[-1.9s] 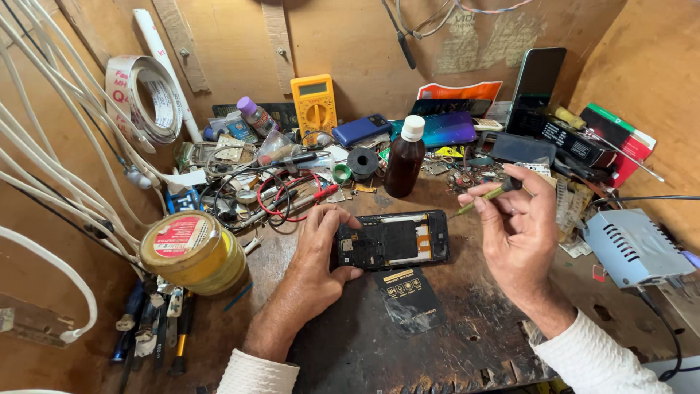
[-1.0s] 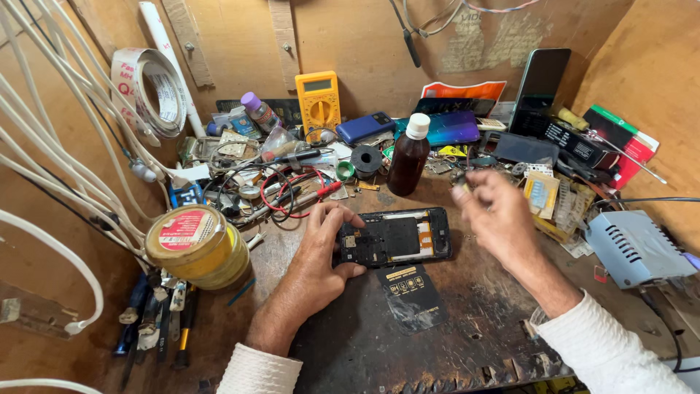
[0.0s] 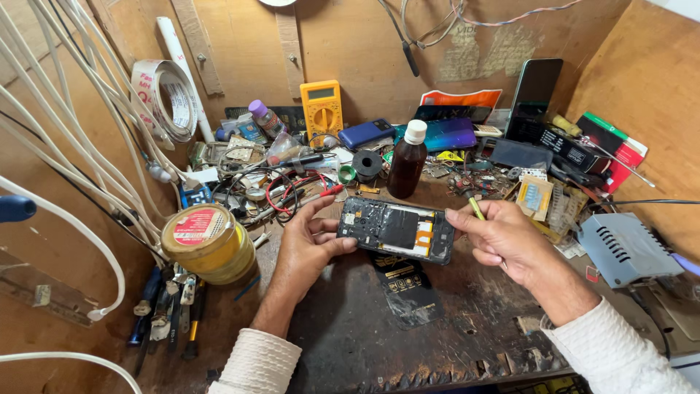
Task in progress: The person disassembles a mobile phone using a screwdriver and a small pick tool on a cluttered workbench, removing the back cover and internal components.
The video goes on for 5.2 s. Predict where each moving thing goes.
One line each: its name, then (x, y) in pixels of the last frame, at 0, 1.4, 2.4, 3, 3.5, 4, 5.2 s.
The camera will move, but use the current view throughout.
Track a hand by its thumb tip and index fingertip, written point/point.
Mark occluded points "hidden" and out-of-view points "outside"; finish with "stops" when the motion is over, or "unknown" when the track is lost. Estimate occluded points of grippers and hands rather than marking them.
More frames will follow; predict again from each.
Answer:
opened black smartphone: (396, 230) (384, 221) (388, 223) (393, 230) (388, 244) (387, 248) (383, 256)
yellow-green precision screwdriver: (482, 220) (458, 252) (453, 247) (449, 243) (442, 245) (441, 247) (469, 246)
left hand: (351, 243)/(333, 198) (375, 237)/(355, 188) (371, 238)/(360, 190) (374, 244)/(365, 193) (375, 235)/(372, 197) (374, 244)/(374, 200) (370, 234)/(382, 228)
right hand: (455, 215)/(458, 224) (429, 256)/(428, 253) (428, 237)/(423, 249) (421, 239)/(424, 244) (421, 232)/(420, 253) (412, 243)/(416, 249) (471, 236)/(450, 226)

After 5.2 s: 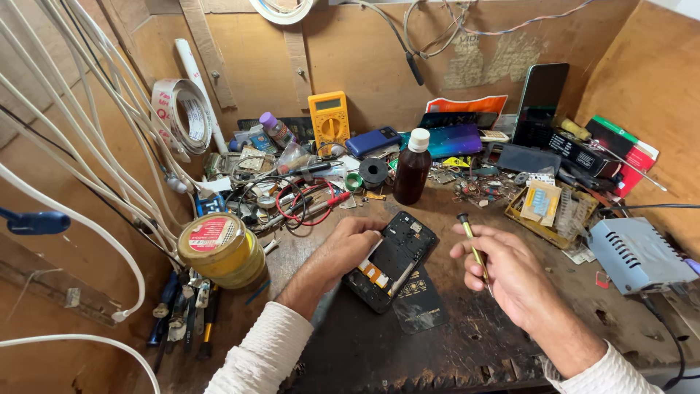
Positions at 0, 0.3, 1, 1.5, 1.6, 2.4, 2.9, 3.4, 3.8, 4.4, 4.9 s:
opened black smartphone: (390, 260) (393, 261) (406, 263) (404, 258) (406, 257) (399, 253) (397, 253) (397, 253) (395, 254) (399, 255) (401, 255)
yellow-green precision screwdriver: (476, 251) (474, 251) (492, 248) (474, 235) (473, 232) (442, 232) (439, 233) (437, 235) (429, 235) (436, 235) (432, 238)
left hand: (377, 238)/(389, 233) (375, 235)/(388, 234) (403, 255)/(393, 221) (413, 287)/(384, 224) (411, 284)/(383, 222) (406, 284)/(377, 222) (407, 283)/(376, 223) (408, 285)/(376, 224) (407, 283)/(378, 223) (406, 283)/(408, 254) (404, 286)/(401, 257)
right hand: (477, 240)/(457, 230) (476, 237)/(455, 233) (493, 232)/(480, 225) (475, 224)/(470, 217) (476, 218)/(472, 214) (442, 236)/(462, 197) (438, 235)/(457, 194) (437, 235)/(454, 198) (426, 241)/(437, 212) (437, 236)/(443, 197) (424, 235)/(429, 203)

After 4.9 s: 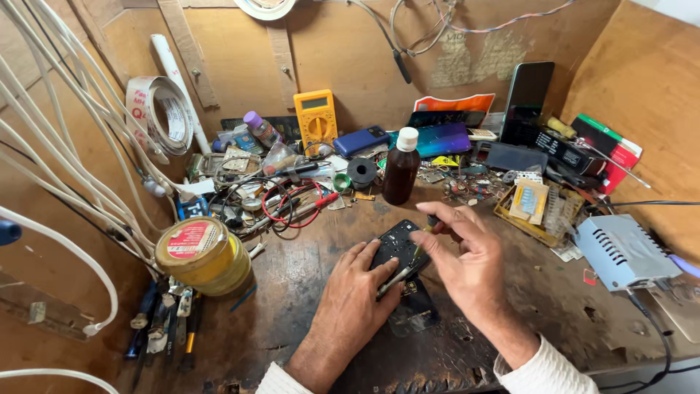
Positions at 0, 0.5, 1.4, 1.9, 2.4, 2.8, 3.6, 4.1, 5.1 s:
yellow-green precision screwdriver: (423, 240) (421, 232) (419, 230) (420, 223) (438, 219) (428, 246) (410, 249) (448, 218) (454, 212)
left hand: (396, 289)/(392, 259) (396, 287)/(392, 259) (396, 282)/(380, 230) (393, 282)/(372, 228) (394, 281)/(373, 229) (391, 281)/(372, 230) (391, 279)/(372, 229) (390, 280)/(373, 229) (392, 280)/(395, 257)
right hand: (415, 237)/(420, 204) (425, 225)/(421, 192) (418, 219)/(419, 191) (414, 231)/(422, 188) (431, 221)/(437, 186) (413, 255)/(430, 255) (414, 261)/(407, 250) (432, 224)/(425, 212) (450, 216)/(468, 176)

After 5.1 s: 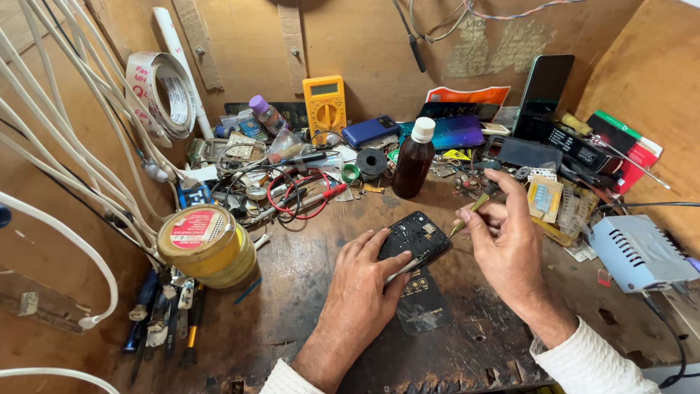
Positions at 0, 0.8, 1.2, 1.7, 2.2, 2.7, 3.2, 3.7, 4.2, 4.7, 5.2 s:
yellow-green precision screwdriver: (471, 210) (461, 209) (456, 212) (460, 210) stops
right hand: (467, 214)/(488, 172) (450, 220)/(462, 174) (450, 215)/(458, 176) (464, 207)/(466, 174) (453, 213)/(461, 177) (465, 197)/(466, 174) (456, 210)/(463, 171) (461, 204)/(467, 168) (449, 218)/(470, 172) (459, 203)/(468, 174) (463, 208)/(470, 171)

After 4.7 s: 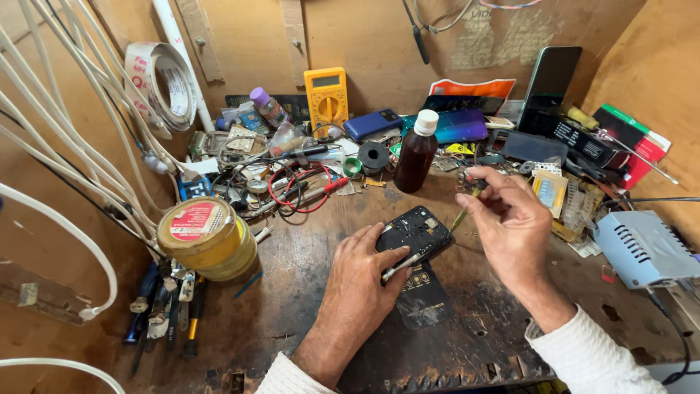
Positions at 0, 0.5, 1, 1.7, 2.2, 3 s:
yellow-green precision screwdriver: (466, 207) (465, 203) (462, 203) (430, 189) (413, 192) (410, 190)
right hand: (461, 197)/(470, 167) (465, 202)/(473, 165) (454, 211)/(468, 167) (429, 192)/(441, 155) (408, 193)/(415, 159) (400, 196)/(407, 156)

